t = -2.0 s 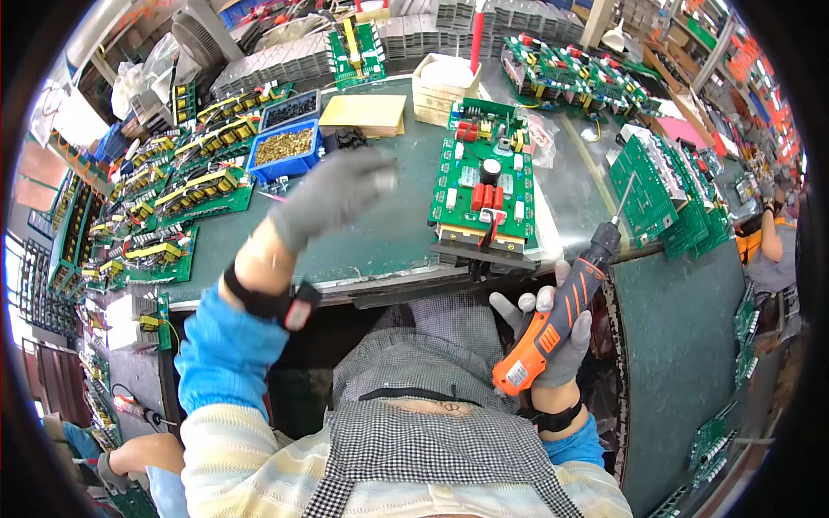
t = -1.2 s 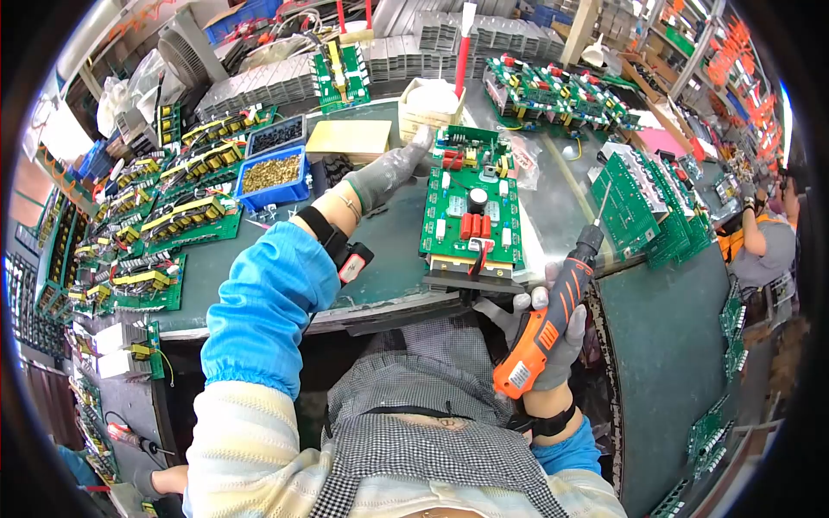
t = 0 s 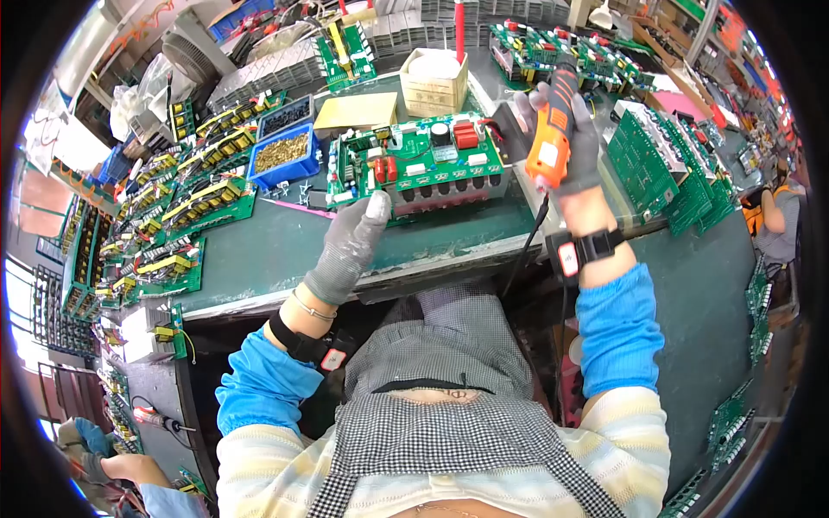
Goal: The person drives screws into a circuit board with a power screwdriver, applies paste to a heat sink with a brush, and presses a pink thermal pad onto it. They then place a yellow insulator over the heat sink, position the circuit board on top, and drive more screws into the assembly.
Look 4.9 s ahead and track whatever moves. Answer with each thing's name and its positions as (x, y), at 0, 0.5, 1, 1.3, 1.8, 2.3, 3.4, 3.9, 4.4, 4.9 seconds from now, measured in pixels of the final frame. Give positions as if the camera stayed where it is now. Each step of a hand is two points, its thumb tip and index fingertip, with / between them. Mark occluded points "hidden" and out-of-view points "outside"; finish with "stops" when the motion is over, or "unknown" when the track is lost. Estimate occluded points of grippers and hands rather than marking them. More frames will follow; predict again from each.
orange and black power screwdriver: (554, 123) (601, 196) (586, 231) (560, 197) (582, 243) (520, 257) (482, 323) (559, 337) (558, 315) (565, 318)
green circuit board assembly with red capacitors: (417, 162) (459, 172) (451, 164) (414, 160) (428, 159) (428, 159) (428, 159) (428, 159) (441, 163) (443, 163)
small screw with metal clip: hidden hidden hidden hidden hidden hidden (391, 177) (493, 176) (554, 179) (565, 179)
left hand: (379, 199)/(386, 213) (434, 210)/(444, 129) (463, 184)/(479, 121) (490, 187)/(473, 125) (336, 137)/(321, 116) (307, 182)/(305, 185) (377, 161)/(386, 179) (469, 176)/(478, 106) (499, 173)/(495, 129) (502, 182)/(487, 113)
right hand: (579, 97)/(544, 89) (631, 182)/(601, 152) (612, 221)/(584, 200) (589, 178)/(562, 159) (607, 234)/(574, 190) (535, 273)/(501, 224) (482, 354)/(467, 312) (564, 352)/(540, 316) (568, 325)/(541, 299) (571, 335)/(549, 302)

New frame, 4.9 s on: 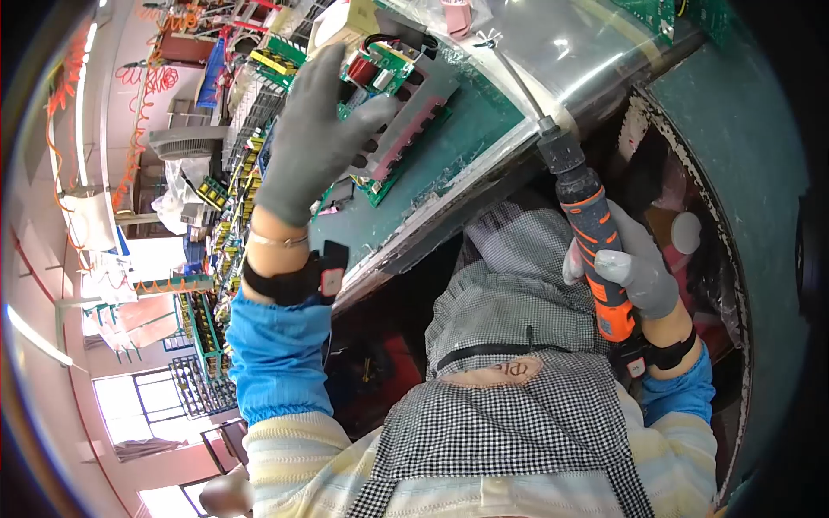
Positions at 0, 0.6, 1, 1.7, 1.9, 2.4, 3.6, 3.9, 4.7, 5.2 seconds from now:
orange and black power screwdriver: (592, 233) (569, 236) (548, 258) (517, 248) (515, 246) (512, 263) (518, 265) (523, 262) (564, 59) (553, 63)
green circuit board assembly with red capacitors: (378, 110) (371, 112) (385, 105) (384, 110) (386, 109) (388, 111) (392, 109) (393, 109) (381, 122) (384, 126)
small screw with metal clip: (488, 41) (456, 62) (417, 118) (393, 129) (392, 128) (388, 134) (372, 133) (369, 133) hidden hidden
left hand: (398, 104)/(342, 48) (372, 147)/(324, 90) (402, 149)/(372, 63) (399, 139)/(373, 63) (396, 134)/(372, 63) (380, 127)/(374, 73) (377, 126)/(374, 75) (377, 127)/(372, 76) (305, 168)/(280, 132) (283, 159)/(283, 136)
right hand: (601, 261)/(568, 212) (575, 261)/(545, 213) (550, 285)/(527, 242) (511, 264)/(499, 248) (509, 262)/(499, 245) (491, 267)/(490, 267) (483, 258)/(476, 251) (486, 248)/(478, 246) (540, 57)/(557, 30) outside

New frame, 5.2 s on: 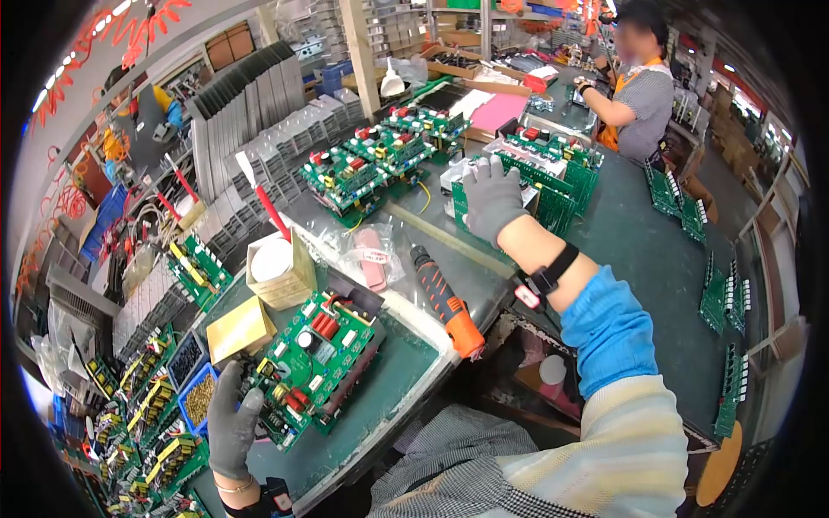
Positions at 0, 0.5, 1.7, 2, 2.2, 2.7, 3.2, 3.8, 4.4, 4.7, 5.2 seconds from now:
green circuit board assembly with red capacitors: (315, 363) (313, 364) (312, 364) (315, 363) (319, 358) (438, 261) (505, 224) (496, 188) (518, 161) (509, 184) (511, 184)
green circuit board assembly with red capacitors: (486, 201) (494, 199) (530, 171) (553, 153) (553, 153) (553, 153) (553, 153) (553, 153) hidden hidden hidden
left hand: (258, 393)/(238, 366) (258, 391)/(247, 372) (238, 402)/(247, 390) (241, 400)/(254, 388) (263, 415)/(265, 395) (342, 330)/(367, 300) (501, 262)/(512, 251) (521, 278)/(524, 266) (264, 442)/(265, 410) outside unknown
right hand: (468, 206)/(475, 169) (492, 193)/(497, 169) (493, 175)/(500, 140) (375, 286)/(365, 261) (352, 293)/(351, 293) (479, 184)/(464, 174) (513, 166)/(503, 157) (522, 196)/(518, 159) (536, 167)/(533, 153) (433, 191)/(417, 167) outside

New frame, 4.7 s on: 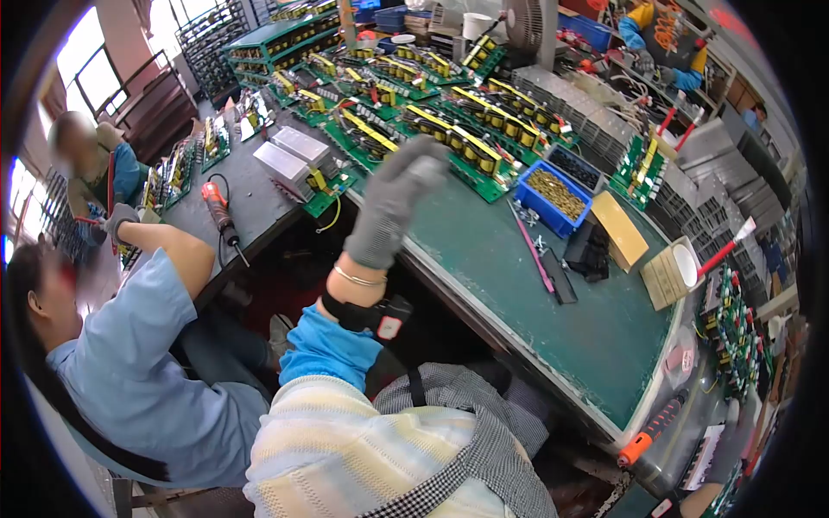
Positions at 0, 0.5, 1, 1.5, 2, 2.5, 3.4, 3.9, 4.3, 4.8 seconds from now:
circuit board with two aluminum heat sinks: (301, 166) (301, 166) (294, 162) (370, 131) (626, 319) (624, 345) (604, 335) (609, 332) (623, 314) (627, 304)
red-handled brush: (723, 253) (723, 253) (723, 253) (723, 253) (723, 253) (723, 253) (725, 250) (769, 324) (726, 289) (703, 293)
left hand: (430, 169)/(435, 143) (263, 136)/(263, 142) (255, 143)/(261, 148) (272, 127)/(299, 126) (583, 271)/(584, 268) (597, 332)/(596, 305) (544, 340)/(581, 274) (562, 340)/(589, 289) (602, 301)/(591, 297) (614, 281)/(586, 293)
right hand: (737, 407)/(748, 389) (387, 152)/(371, 169) (327, 142)/(315, 149) (455, 108)/(414, 120) (714, 358)/(677, 335) (679, 370)/(661, 354) (704, 257)/(708, 249) (760, 294)/(768, 278) (712, 274)/(709, 272) (691, 281)/(694, 277)

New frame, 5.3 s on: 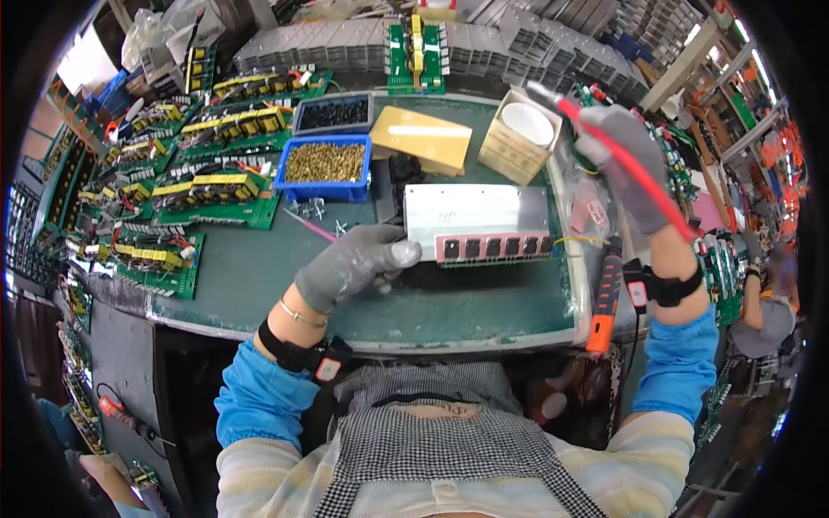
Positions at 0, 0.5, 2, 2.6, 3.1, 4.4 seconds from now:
circuit board with two aluminum heat sinks: (478, 224) (477, 224) (478, 226) (474, 227) (475, 233) (484, 271)
red-handled brush: (615, 153) (597, 180) (659, 182) (592, 162) (637, 178) (709, 223)
left hand: (421, 245)/(413, 262) (419, 243)/(403, 270) (415, 242)/(404, 267) (416, 246)/(403, 270) (421, 253)/(402, 272) (432, 328)/(431, 250)
right hand: (586, 145)/(588, 118) (505, 191)/(515, 184) (597, 191)/(606, 188) (481, 192)/(493, 176) (539, 200)/(555, 188) (682, 206)/(673, 196)

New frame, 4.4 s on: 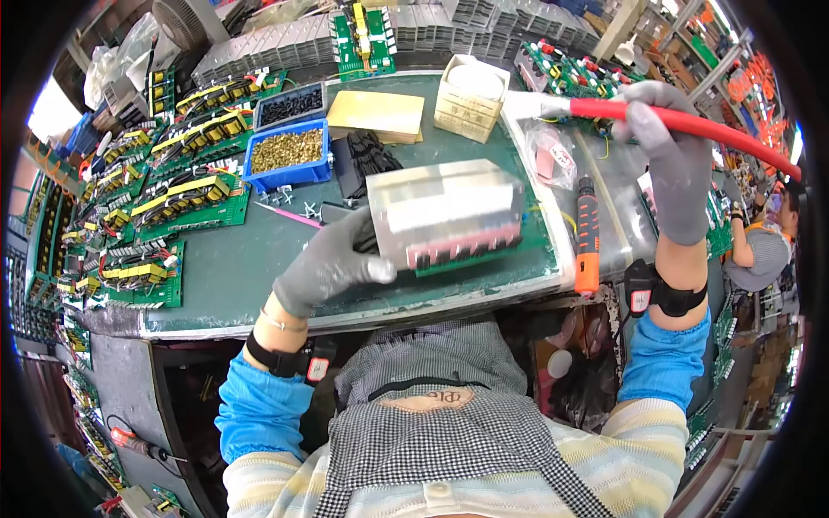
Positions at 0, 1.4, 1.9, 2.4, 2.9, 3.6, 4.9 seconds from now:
circuit board with two aluminum heat sinks: (447, 216) (466, 239) (473, 262) (473, 262) (471, 264) (469, 263) (454, 218)
red-handled brush: (661, 119) (624, 92) (532, 127) (500, 122) (583, 142) (498, 119) (605, 65)
left hand: (402, 276)/(395, 209) (391, 265)/(382, 188) (387, 281)/(387, 218) (386, 280)/(387, 219) (398, 291)/(383, 217) (396, 300)/(377, 218) (400, 280)/(387, 199)
right hand: (626, 107)/(616, 102) (610, 87)/(601, 76) (508, 128)/(500, 135) (481, 133)/(479, 140) (568, 142)/(563, 158) (477, 127)/(474, 150) (616, 54)/(608, 33)

